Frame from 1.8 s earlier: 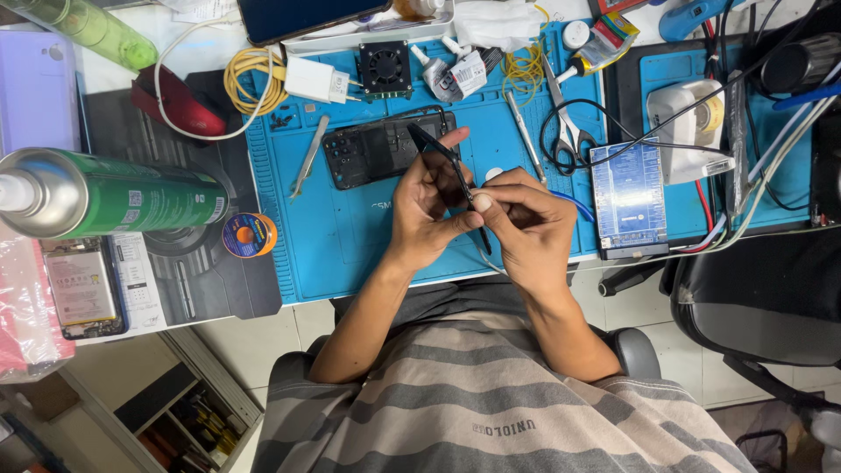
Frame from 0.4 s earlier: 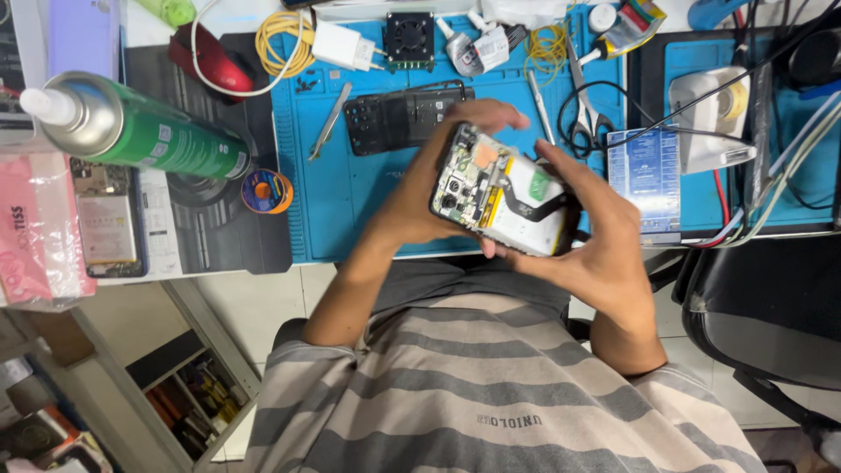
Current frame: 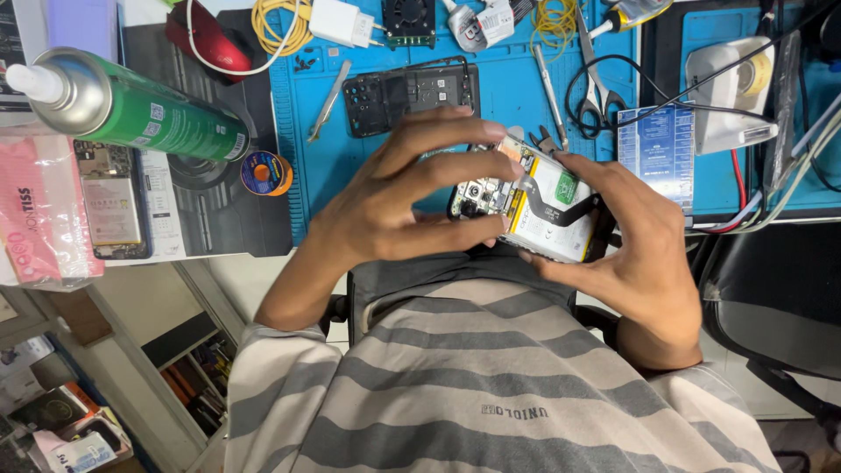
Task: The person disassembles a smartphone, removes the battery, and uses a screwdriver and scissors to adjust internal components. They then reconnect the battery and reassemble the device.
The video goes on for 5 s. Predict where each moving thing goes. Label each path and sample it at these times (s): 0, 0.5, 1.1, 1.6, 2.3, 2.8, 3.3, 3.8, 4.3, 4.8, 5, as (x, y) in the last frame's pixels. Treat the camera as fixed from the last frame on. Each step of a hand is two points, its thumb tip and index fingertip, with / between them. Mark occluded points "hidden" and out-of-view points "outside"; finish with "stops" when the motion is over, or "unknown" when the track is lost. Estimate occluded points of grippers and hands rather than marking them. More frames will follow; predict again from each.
opened smartphone with exposed battery: (528, 197) (544, 218) (538, 237) (546, 259) (547, 260) (548, 261) (532, 182) (510, 148) (500, 145) (492, 140) (503, 114)
white charging cable: hidden hidden hidden (568, 293) (567, 295) (567, 295) (619, 308) (570, 316) (562, 318) (547, 310) (539, 287)
left hand: (486, 232)/(498, 223) (507, 248)/(519, 223) (524, 219)/(508, 212) (537, 215)/(521, 208) (532, 207)/(527, 211) (534, 211)/(532, 212) (457, 188)/(483, 185) (415, 136)/(447, 142) (430, 132)/(445, 126) (449, 115)/(422, 91) (460, 140)/(452, 64)
right hand: (531, 255)/(564, 156) (540, 283)/(550, 179) (543, 254)/(525, 211) (551, 261)/(536, 221) (557, 263)/(545, 211) (555, 264)/(542, 211) (638, 204)/(598, 145) (625, 263)/(589, 155) (590, 249)/(586, 151) (574, 245)/(575, 145) (563, 221)/(571, 118)

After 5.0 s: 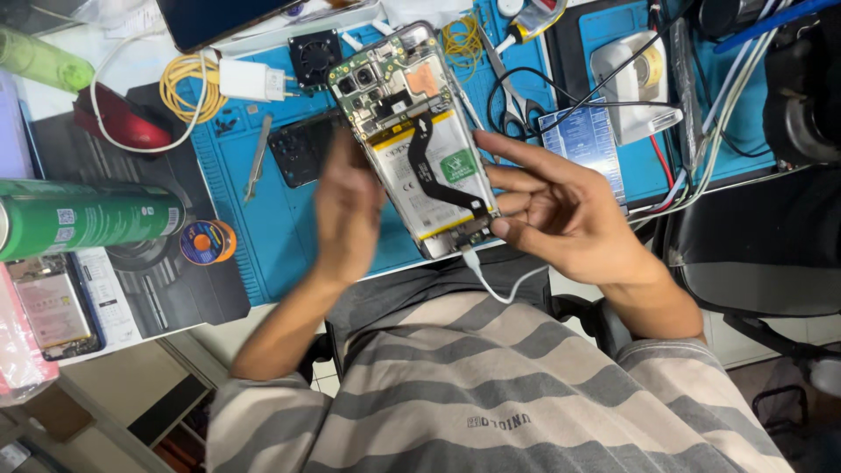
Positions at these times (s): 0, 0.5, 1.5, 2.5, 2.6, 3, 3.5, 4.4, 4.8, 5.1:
opened smartphone with exposed battery: (417, 142) (402, 109) (463, 160) (462, 164) (441, 147) (419, 119) (411, 139) (404, 138) (403, 140) (390, 134)
white charging cable: (494, 293) (492, 210) (540, 171) (561, 147) (561, 161) (551, 201) (545, 193) (534, 196) stops
left hand: (381, 174)/(360, 106) (428, 145)/(393, 97) (476, 196)/(452, 163) (475, 194)/(460, 153) (463, 179)/(443, 128) (481, 188)/(401, 103) (487, 208)/(400, 131) (484, 212)/(389, 126) (483, 208)/(389, 128) (480, 198)/(377, 122)
right hand: (497, 227)/(481, 132) (465, 209)/(484, 181) (503, 158)/(505, 142) (513, 158)/(526, 137) (523, 177)/(532, 140) (520, 200)/(516, 187) (508, 194)/(514, 189) (503, 200)/(510, 192) (495, 195)/(502, 189) (494, 189)/(498, 186)

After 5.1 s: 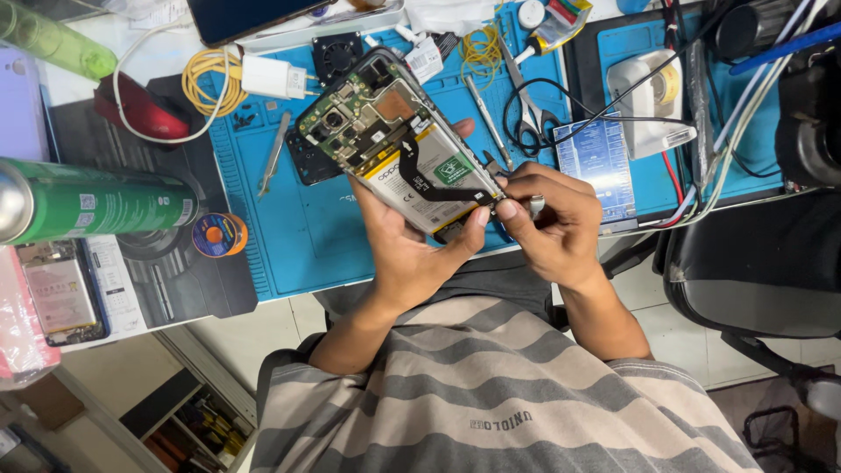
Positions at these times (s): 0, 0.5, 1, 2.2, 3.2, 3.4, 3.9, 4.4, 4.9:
opened smartphone with exposed battery: (399, 145) (396, 140) (404, 144) (421, 135) (419, 137) (420, 138) (418, 141) (419, 140) (429, 151)
white charging cable: (536, 206) (526, 202) (530, 199) (537, 195) (535, 195) (539, 194) (544, 196) (544, 192) (581, 156)
left hand: (487, 212)/(388, 134) (476, 204)/(394, 132) (482, 212)/(406, 135) (472, 215)/(408, 118) (476, 220)/(388, 119) (482, 222)/(403, 130) (484, 221)/(413, 138) (482, 219)/(410, 131) (477, 222)/(427, 136)
right hand: (500, 202)/(504, 199) (495, 205)/(496, 203) (497, 209)/(505, 206) (507, 201)/(510, 210) (511, 195)/(505, 192) (512, 194)/(507, 192) (515, 198)/(511, 191) (517, 197)/(509, 190) (530, 167)/(532, 124)

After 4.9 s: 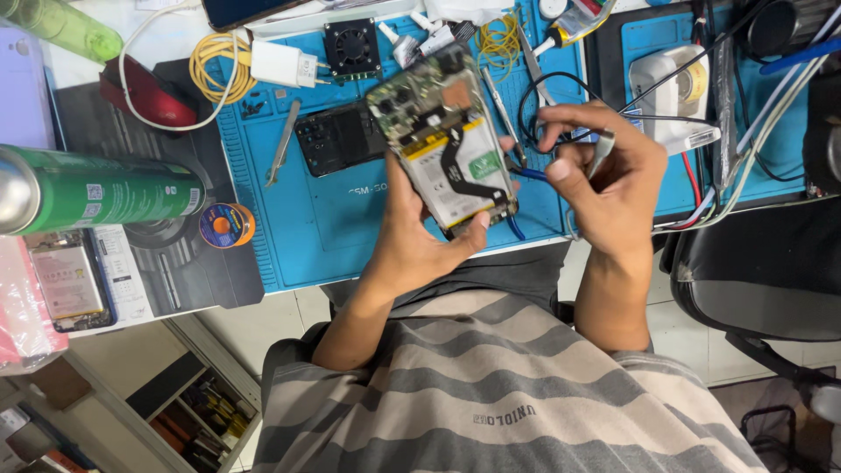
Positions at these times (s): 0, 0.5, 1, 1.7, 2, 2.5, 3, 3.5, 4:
opened smartphone with exposed battery: (442, 142) (478, 162) (485, 172) (479, 172) (479, 172) (476, 167) (408, 101) (418, 116) (418, 128)
white charging cable: (601, 152) (569, 137) (561, 143) (559, 148) (557, 143) (556, 142) (509, 203) stops
left hand: (488, 217)/(440, 126) (494, 227)/(455, 145) (489, 237)/(455, 151) (484, 239)/(453, 152) (485, 238)/(455, 153) (488, 235)/(455, 147) (468, 171)/(393, 84) (490, 194)/(403, 111) (495, 200)/(410, 129)
right hand: (546, 161)/(550, 117) (515, 145)/(518, 134) (516, 153)/(516, 137) (512, 158)/(514, 140) (509, 155)/(512, 142) (506, 149)/(505, 128) (509, 205)/(505, 175) (515, 207)/(513, 194) (515, 202)/(545, 167)

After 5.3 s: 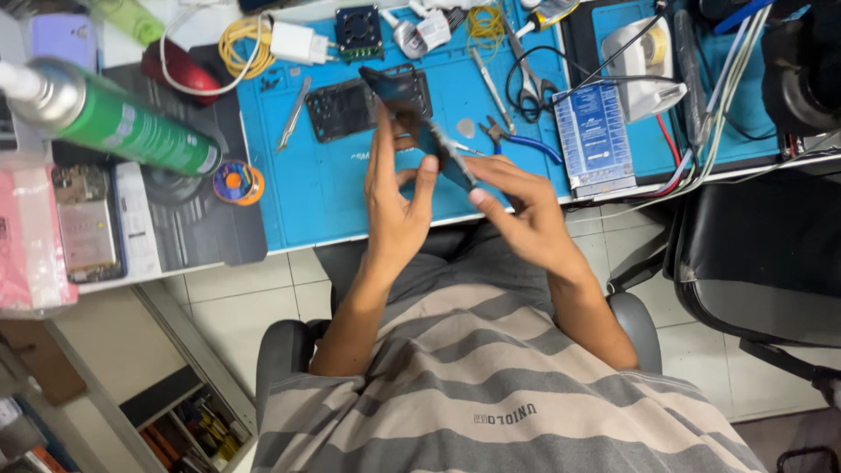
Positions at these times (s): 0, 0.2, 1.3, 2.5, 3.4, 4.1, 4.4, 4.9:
white charging cable: (486, 239) (487, 258) (454, 218) stops
left hand: (432, 157)/(380, 105) (411, 160)/(381, 117) (382, 135)/(386, 120) (380, 129)/(387, 112) stops
right hand: (473, 197)/(464, 163) (484, 187)/(465, 164) (458, 147)/(437, 150) stops

